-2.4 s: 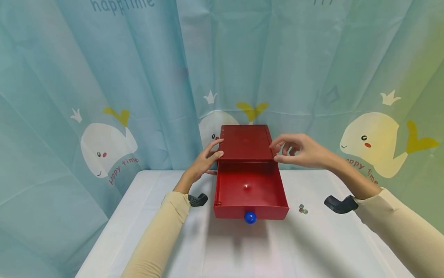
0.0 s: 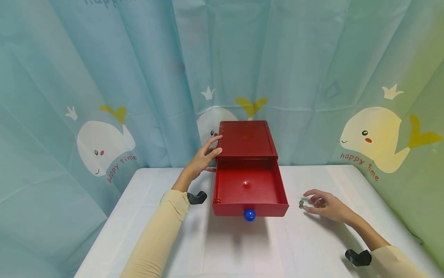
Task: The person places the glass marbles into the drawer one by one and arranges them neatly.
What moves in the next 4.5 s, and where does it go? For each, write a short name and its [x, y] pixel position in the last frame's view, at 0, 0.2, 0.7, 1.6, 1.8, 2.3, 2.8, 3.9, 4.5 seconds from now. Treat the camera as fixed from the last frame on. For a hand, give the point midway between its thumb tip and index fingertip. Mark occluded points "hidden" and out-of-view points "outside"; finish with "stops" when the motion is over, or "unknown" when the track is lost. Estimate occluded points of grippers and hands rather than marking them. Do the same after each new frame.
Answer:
green glass marble: [305, 207] [305, 207] [305, 207] [305, 206] [305, 206] [305, 206] [306, 204] [312, 180] [318, 161]
right hand: [306, 204] [305, 207] [305, 208] [306, 208] [306, 208] [306, 208] [308, 208] [313, 184] [320, 165]

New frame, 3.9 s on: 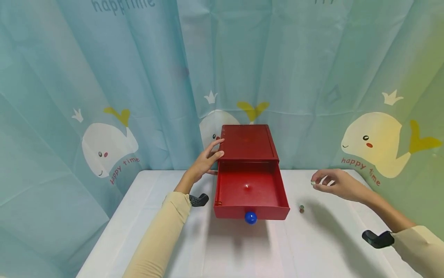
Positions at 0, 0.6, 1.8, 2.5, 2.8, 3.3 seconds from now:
green glass marble: [313, 183] [319, 164] [311, 141] [265, 147] [248, 151] [229, 162]
right hand: [314, 187] [320, 168] [313, 145] [268, 151] [249, 154] [230, 165]

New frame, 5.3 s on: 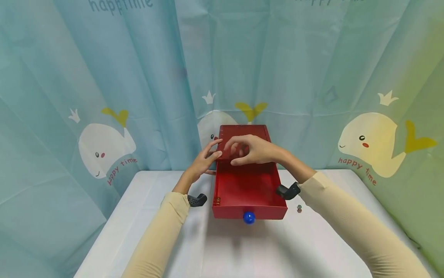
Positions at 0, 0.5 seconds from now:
right hand: [229, 158] [245, 154]

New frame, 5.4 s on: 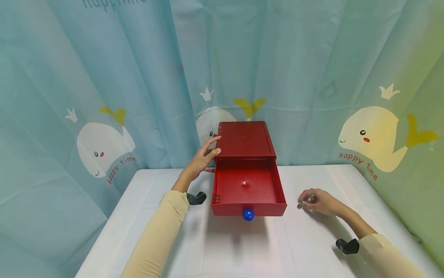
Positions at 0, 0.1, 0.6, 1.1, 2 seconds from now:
blue-green glass marble: [300, 202] [300, 202] [302, 195] [306, 177] [312, 139]
right hand: [301, 206] [301, 206] [304, 198] [308, 181] [315, 142]

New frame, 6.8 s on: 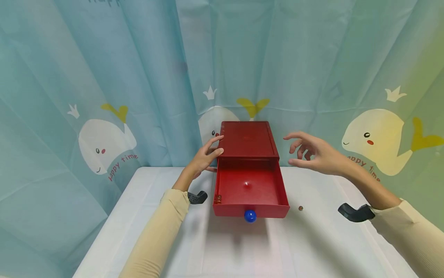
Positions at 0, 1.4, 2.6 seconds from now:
right hand: [287, 153] [302, 195] [301, 209]

